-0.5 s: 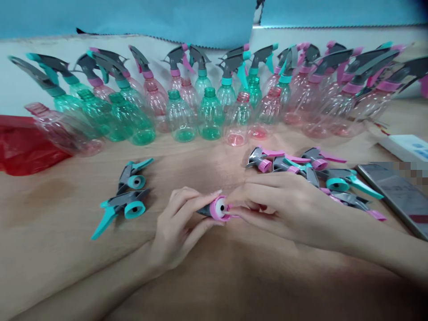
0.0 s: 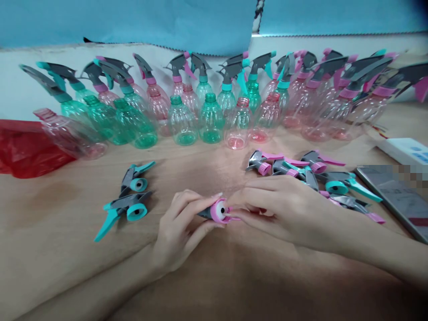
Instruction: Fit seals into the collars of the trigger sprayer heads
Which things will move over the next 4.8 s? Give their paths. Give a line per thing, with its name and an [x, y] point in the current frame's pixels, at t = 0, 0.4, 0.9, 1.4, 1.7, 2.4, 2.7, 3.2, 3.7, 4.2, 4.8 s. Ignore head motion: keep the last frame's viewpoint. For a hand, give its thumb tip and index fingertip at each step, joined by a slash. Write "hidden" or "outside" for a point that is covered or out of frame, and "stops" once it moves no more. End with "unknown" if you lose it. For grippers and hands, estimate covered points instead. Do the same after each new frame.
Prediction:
pink and grey trigger sprayer head: [215, 213] [214, 214] [215, 213] [215, 217] [215, 213] [217, 218] [217, 217] [187, 205] [150, 186] [163, 184] [163, 184]
pink and grey trigger sprayer head: [260, 163] [260, 163] [260, 163] [260, 163] [260, 163] [260, 163] [260, 163] [260, 163] [260, 163] [260, 163] [250, 173]
white ring seal: [221, 210] [220, 212] [221, 212] [220, 212] [220, 212] [222, 217] [223, 217] [192, 203] [158, 184] [171, 190] [171, 190]
right hand: [238, 212]/[232, 214] [237, 213]/[230, 217] [235, 211]/[232, 213] [237, 223]/[228, 226] [237, 213]/[229, 213] [240, 220]/[238, 224] [233, 214]/[239, 222] unknown

